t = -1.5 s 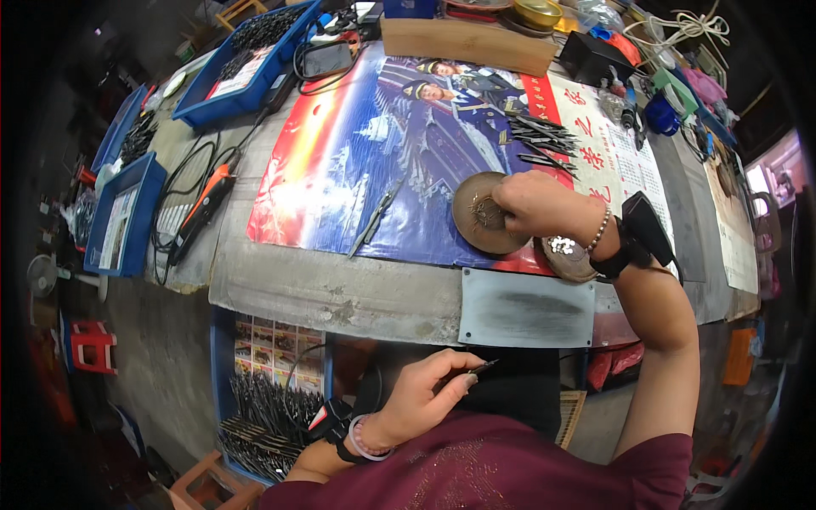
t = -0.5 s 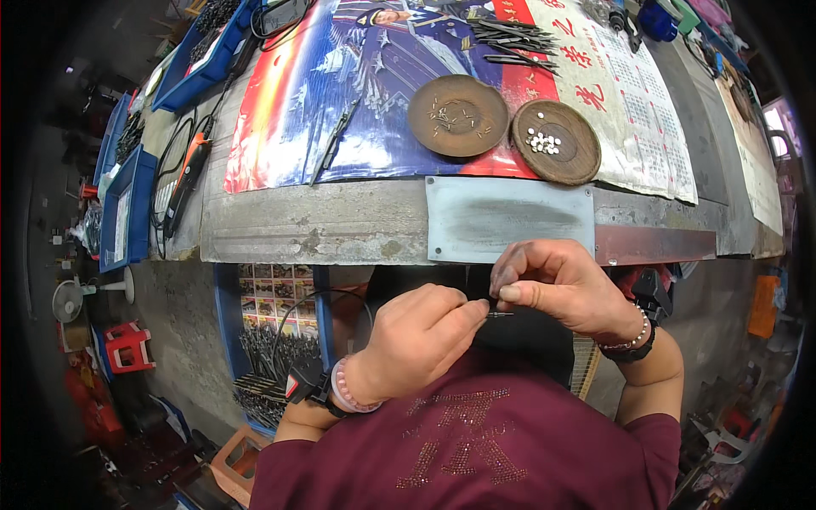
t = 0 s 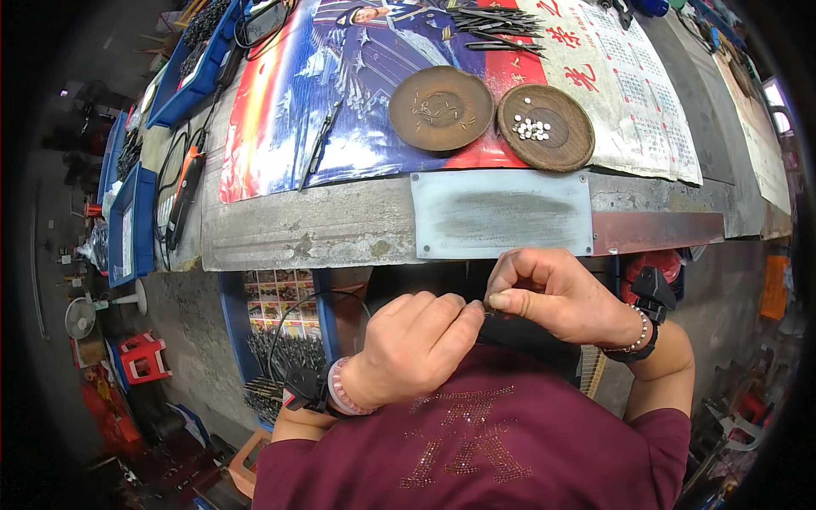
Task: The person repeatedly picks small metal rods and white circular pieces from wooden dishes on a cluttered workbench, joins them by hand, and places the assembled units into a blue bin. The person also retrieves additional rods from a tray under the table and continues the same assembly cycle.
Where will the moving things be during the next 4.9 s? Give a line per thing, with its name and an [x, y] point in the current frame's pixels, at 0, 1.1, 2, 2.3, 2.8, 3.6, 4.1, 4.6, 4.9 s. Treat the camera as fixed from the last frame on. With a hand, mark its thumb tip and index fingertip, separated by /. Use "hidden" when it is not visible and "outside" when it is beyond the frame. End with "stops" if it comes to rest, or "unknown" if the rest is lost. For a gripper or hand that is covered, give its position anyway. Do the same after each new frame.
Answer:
dark metal rod: [486, 310] hidden [472, 299] [475, 303] [461, 279] [497, 302] [487, 295] stops
left hand: [465, 320]/[478, 305] [461, 322]/[467, 310] [456, 307]/[466, 287] [461, 310]/[471, 294] [453, 295]/[464, 274] [487, 328]/[502, 295] [484, 322]/[485, 296] stops
right hand: [494, 300]/[497, 305] [485, 310]/[492, 308] [586, 170]/[586, 159] [566, 135]/[569, 128] [555, 207]/[563, 197] [492, 316]/[509, 304] [479, 304]/[491, 291] [466, 303]/[481, 304] [480, 282]/[528, 216]

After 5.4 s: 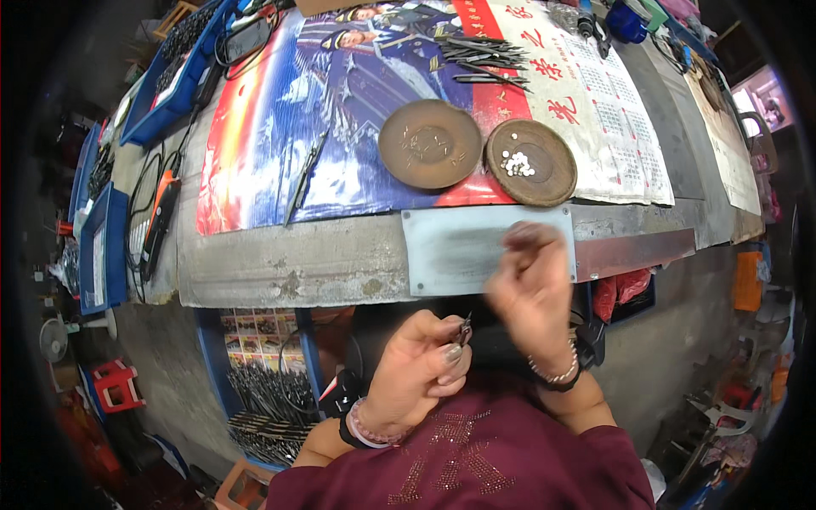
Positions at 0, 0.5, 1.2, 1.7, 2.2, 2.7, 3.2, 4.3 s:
dark metal rod: [463, 333] [492, 271] [484, 252] [526, 245] [501, 293] [475, 326] [468, 329] [455, 332]
small white disc: [465, 330] hidden hidden hidden [503, 293] [476, 324] hidden hidden
left hand: [449, 354]/[447, 327] [481, 282]/[500, 265] [449, 264]/[488, 245] [493, 260]/[524, 242] [484, 316]/[495, 278] [461, 349]/[467, 312] [468, 350]/[470, 309] [456, 355]/[460, 312]
right hand: [490, 293]/[522, 244] [585, 237]/[585, 242] [578, 252]/[588, 253] [580, 251]/[584, 255] [498, 309]/[508, 297] [467, 328]/[478, 321] [476, 328]/[481, 318] [462, 328]/[468, 325]

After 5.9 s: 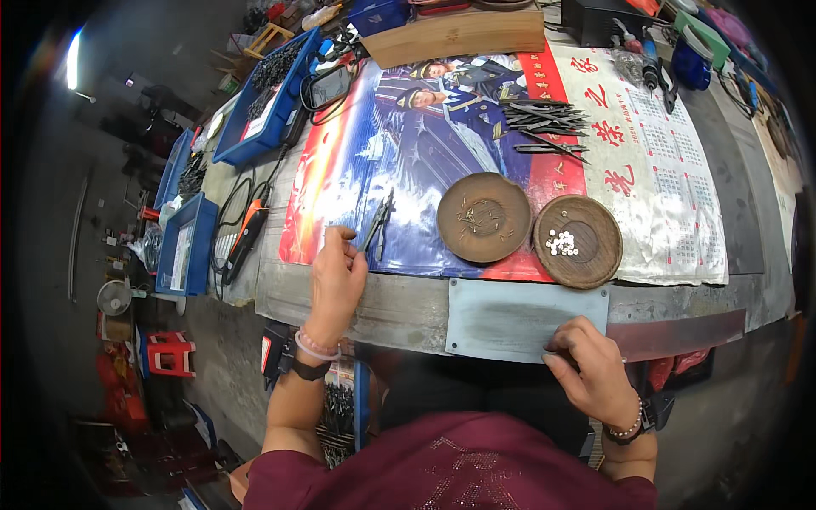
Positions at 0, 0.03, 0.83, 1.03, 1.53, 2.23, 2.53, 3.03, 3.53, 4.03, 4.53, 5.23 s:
dark metal rod: [538, 149] [538, 149] [552, 164] [555, 168] [541, 175] [423, 296] [431, 351] [425, 365] [458, 365] [491, 396] [487, 399] hidden
dark metal rod: [566, 149] [566, 149] [566, 149] [565, 164] [553, 171] [541, 177] stops
left hand: [356, 253]/[350, 236] [356, 250]/[351, 233] [550, 156]/[554, 141] [539, 168]/[539, 158] [523, 170]/[525, 163] [406, 309]/[420, 292] [416, 363]/[428, 353] [421, 370]/[430, 354] [454, 377]/[463, 358] [480, 399]/[485, 386] [477, 402]/[474, 398] [472, 402]/[473, 393]
right hand: [549, 360]/[556, 350] [548, 360]/[556, 350] [540, 354]/[549, 347] [540, 353]/[547, 347] [544, 338]/[551, 334] [512, 225]/[518, 210] [509, 217]/[511, 213] [488, 210]/[497, 195] [491, 275]/[493, 269] [500, 364]/[499, 370] [493, 389]/[497, 392] [497, 406]/[501, 398]

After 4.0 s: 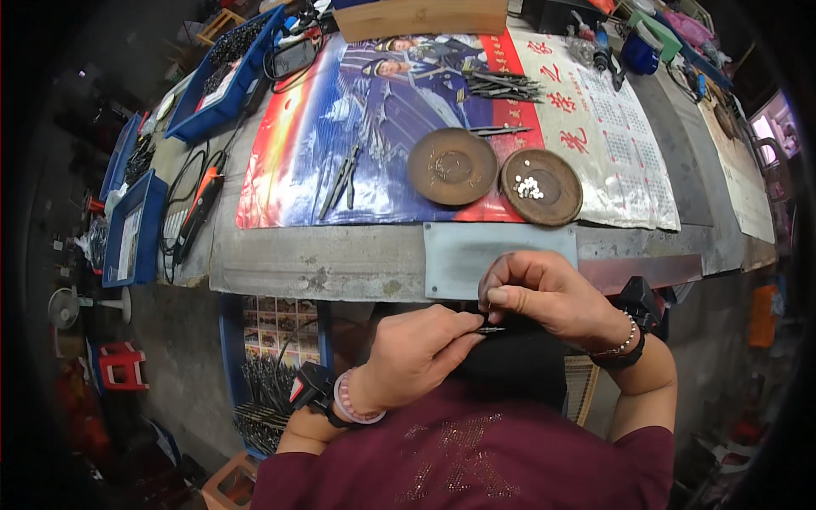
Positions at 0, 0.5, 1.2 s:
tiny metal pin: [487, 315] [486, 331] hidden
left hand: [473, 339]/[478, 321] [468, 345]/[470, 334] [463, 345]/[465, 332]
right hand: [493, 293]/[490, 302] [488, 321]/[490, 328] [491, 344]/[494, 334]

